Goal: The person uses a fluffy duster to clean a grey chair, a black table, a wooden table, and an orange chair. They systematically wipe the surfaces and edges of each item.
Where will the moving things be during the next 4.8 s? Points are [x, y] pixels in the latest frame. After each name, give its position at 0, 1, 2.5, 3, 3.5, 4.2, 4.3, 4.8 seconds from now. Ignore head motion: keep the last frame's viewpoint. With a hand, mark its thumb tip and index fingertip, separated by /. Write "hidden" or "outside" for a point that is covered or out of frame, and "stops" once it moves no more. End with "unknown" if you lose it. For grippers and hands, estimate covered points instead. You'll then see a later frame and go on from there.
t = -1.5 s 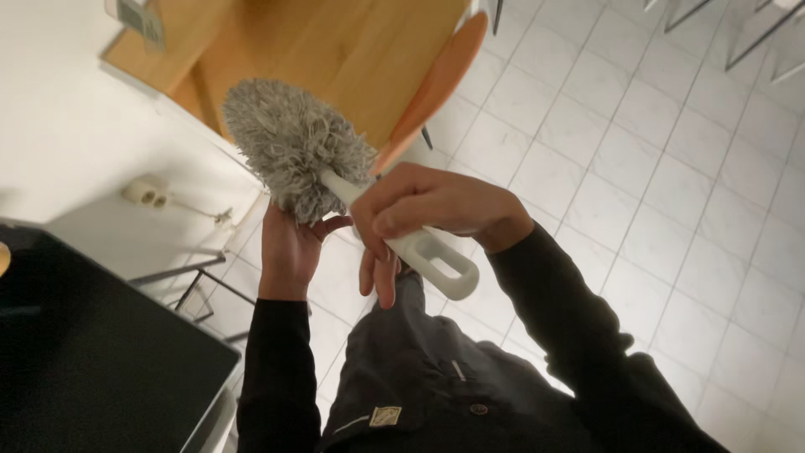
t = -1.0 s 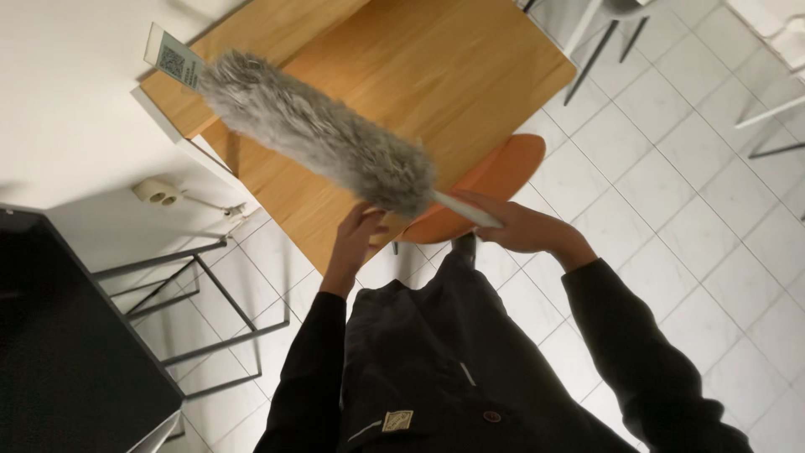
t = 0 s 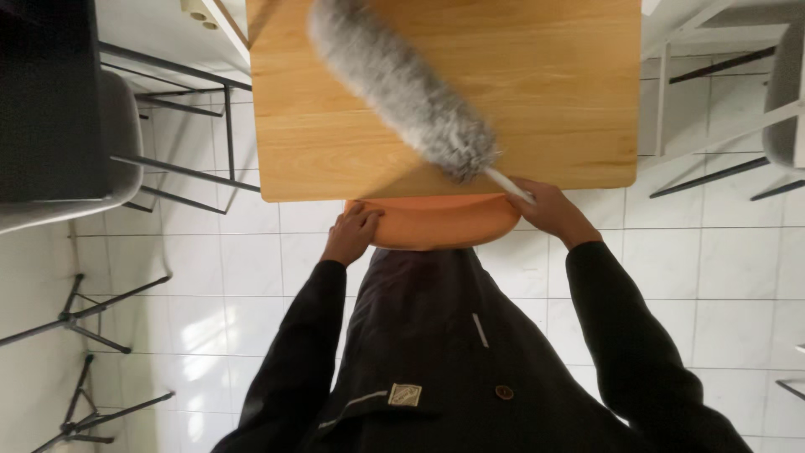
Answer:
grey fluffy duster with white handle: [421, 111] [467, 86] [391, 71] [448, 18] [325, 73] [558, 5] outside [287, 23]
small acrylic QR code sign: outside outside outside outside outside outside outside [217, 11]
left hand: [373, 220]/[380, 214] [398, 208]/[399, 225] [325, 129]/[323, 134] outside outside outside outside [205, 26]/[222, 34]
right hand: [510, 195]/[509, 180] [540, 184]/[537, 180] [512, 141]/[513, 138] [503, 149]/[493, 156] [436, 129]/[436, 143] [581, 143]/[559, 163] [547, 158]/[536, 174] [392, 95]/[412, 108]

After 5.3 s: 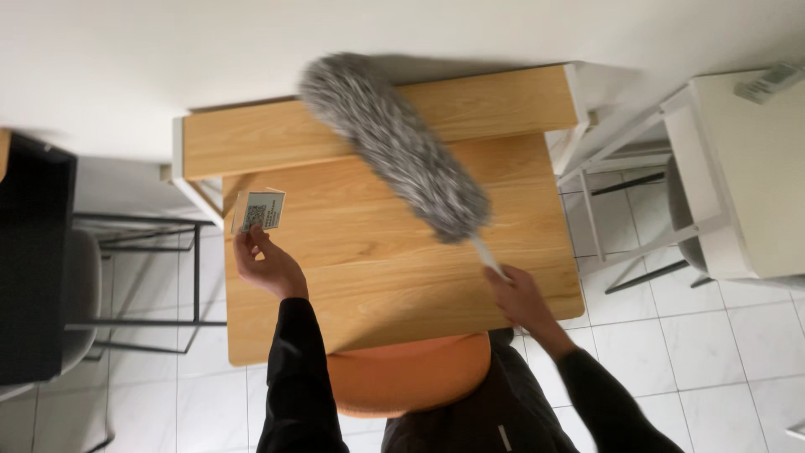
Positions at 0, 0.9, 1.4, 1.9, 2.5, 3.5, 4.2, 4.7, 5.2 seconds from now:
grey fluffy duster with white handle: [415, 170] [293, 202] [315, 175] [608, 167] [453, 264] [346, 259] [420, 207] [622, 183] [466, 266]
small acrylic QR code sign: [259, 211] [213, 265] [227, 247] [300, 170] [198, 141] [216, 126] stops
left hand: [251, 228]/[260, 231] [209, 284]/[215, 279] [220, 265]/[228, 264] [293, 182]/[298, 181] [186, 149]/[187, 147] [206, 129]/[201, 125] [248, 222]/[243, 218] [318, 249]/[316, 238] [325, 366]/[319, 356]
right hand: [486, 270]/[490, 287] [390, 275]/[406, 285] [408, 251]/[414, 266] [585, 296]/[571, 315] [531, 333]/[542, 346] [433, 293]/[455, 301] [509, 297]/[518, 303] [578, 291]/[570, 322] [547, 345]/[559, 353]

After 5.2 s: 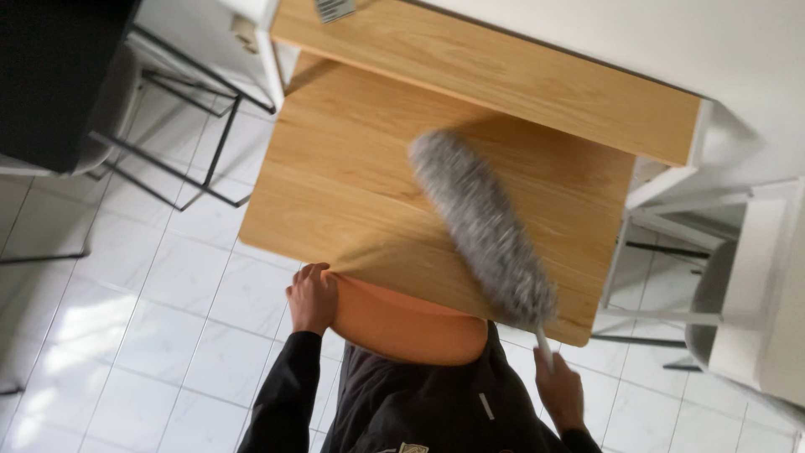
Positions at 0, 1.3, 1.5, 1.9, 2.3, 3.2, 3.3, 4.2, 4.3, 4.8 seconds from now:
grey fluffy duster with white handle: [496, 249] [467, 193] [444, 267] [599, 229] [612, 260] [476, 303] [477, 295] [431, 246] [388, 269] [437, 239]
left hand: [329, 277]/[326, 267] [340, 296]/[343, 290] [337, 297]/[340, 291] [402, 326]/[403, 325] [474, 346]/[474, 347] [442, 345]/[440, 345] [427, 341]/[425, 338] [399, 317]/[396, 327] [398, 315]/[395, 322] [396, 312]/[396, 320]
right hand: [539, 354]/[545, 366] [495, 289]/[507, 311] [535, 332]/[558, 350] [617, 319]/[618, 339] [652, 344]/[658, 366] [584, 358]/[601, 365] [577, 344]/[589, 347] [479, 315]/[491, 325] [468, 319]/[481, 318] [491, 310]/[503, 316]

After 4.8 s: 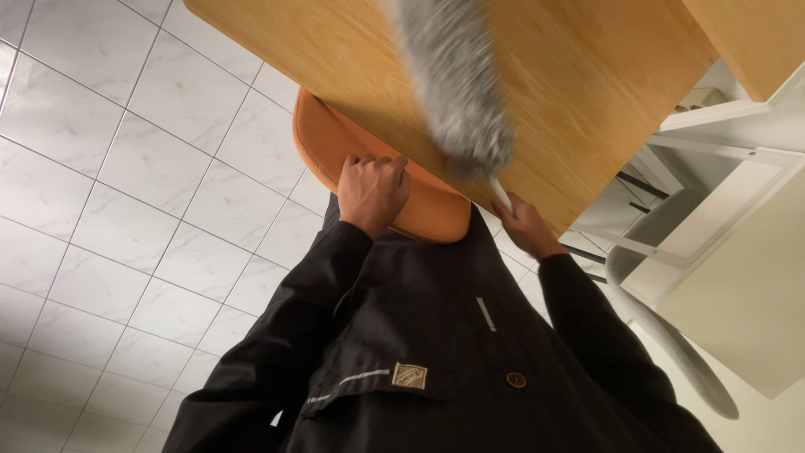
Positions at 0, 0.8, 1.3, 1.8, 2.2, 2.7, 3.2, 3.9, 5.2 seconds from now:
grey fluffy duster with white handle: [460, 94] [513, 99] [516, 122] [515, 147] [512, 152] [480, 136] [469, 112] [406, 69] [527, 70]
left hand: [397, 170]/[393, 179] [403, 163]/[405, 163] [394, 161]/[397, 159] [464, 196]/[460, 197] [461, 200]/[458, 201] [454, 201]/[450, 204] [454, 200]/[450, 211] [383, 170]/[383, 182] [387, 165]/[390, 171]
right hand: [493, 196]/[498, 204] [529, 181]/[531, 189] [588, 209]/[588, 220] [595, 209]/[599, 210] [593, 227]/[604, 236] [559, 207]/[568, 213] [545, 189]/[550, 196] [500, 141]/[515, 156] [549, 175]/[553, 194]

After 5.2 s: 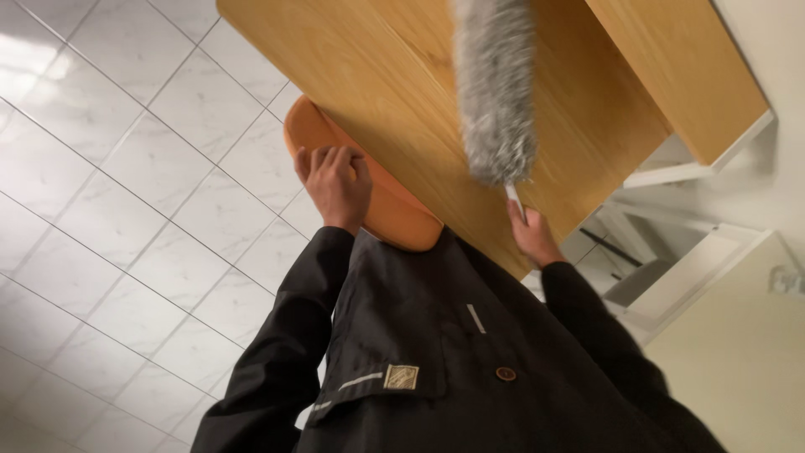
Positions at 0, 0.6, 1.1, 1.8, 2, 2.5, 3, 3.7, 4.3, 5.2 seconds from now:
grey fluffy duster with white handle: [497, 107] [528, 163] [568, 157] [534, 164] [476, 191] [439, 139] [383, 101] [484, 123] [519, 122] [453, 178]
left hand: [355, 157]/[357, 164] [395, 191]/[397, 199] [397, 193]/[399, 202] [397, 193]/[401, 201] [395, 191]/[399, 200] [396, 198]/[399, 206] [388, 203]/[396, 208] stops
right hand: [511, 203]/[514, 224] [550, 237]/[551, 256] [562, 240]/[557, 260] [554, 264]/[549, 280] [554, 252]/[559, 265] [505, 231]/[501, 226] [467, 182]/[462, 148] [536, 214]/[539, 188] [547, 228]/[545, 212] [539, 248]/[534, 244]

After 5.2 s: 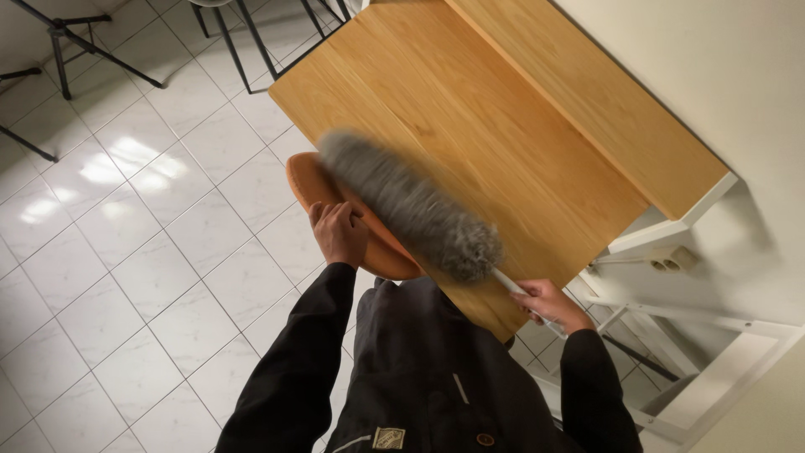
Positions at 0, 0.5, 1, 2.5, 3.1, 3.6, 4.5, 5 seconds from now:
grey fluffy duster with white handle: [428, 220] [461, 198] [498, 170] [582, 216] [458, 216] [448, 215] [418, 202] [487, 193]
left hand: [348, 214]/[357, 221] [350, 213]/[359, 219] [350, 214]/[359, 220] [350, 214]/[361, 222] [355, 215]/[362, 222] [363, 222]/[367, 228] stops
right hand: [511, 295]/[509, 294] [518, 296]/[515, 290] [517, 281]/[516, 267] [592, 318]/[604, 302] [519, 304]/[523, 287] [491, 280]/[496, 266] [455, 259]/[458, 250] [497, 241]/[500, 255]

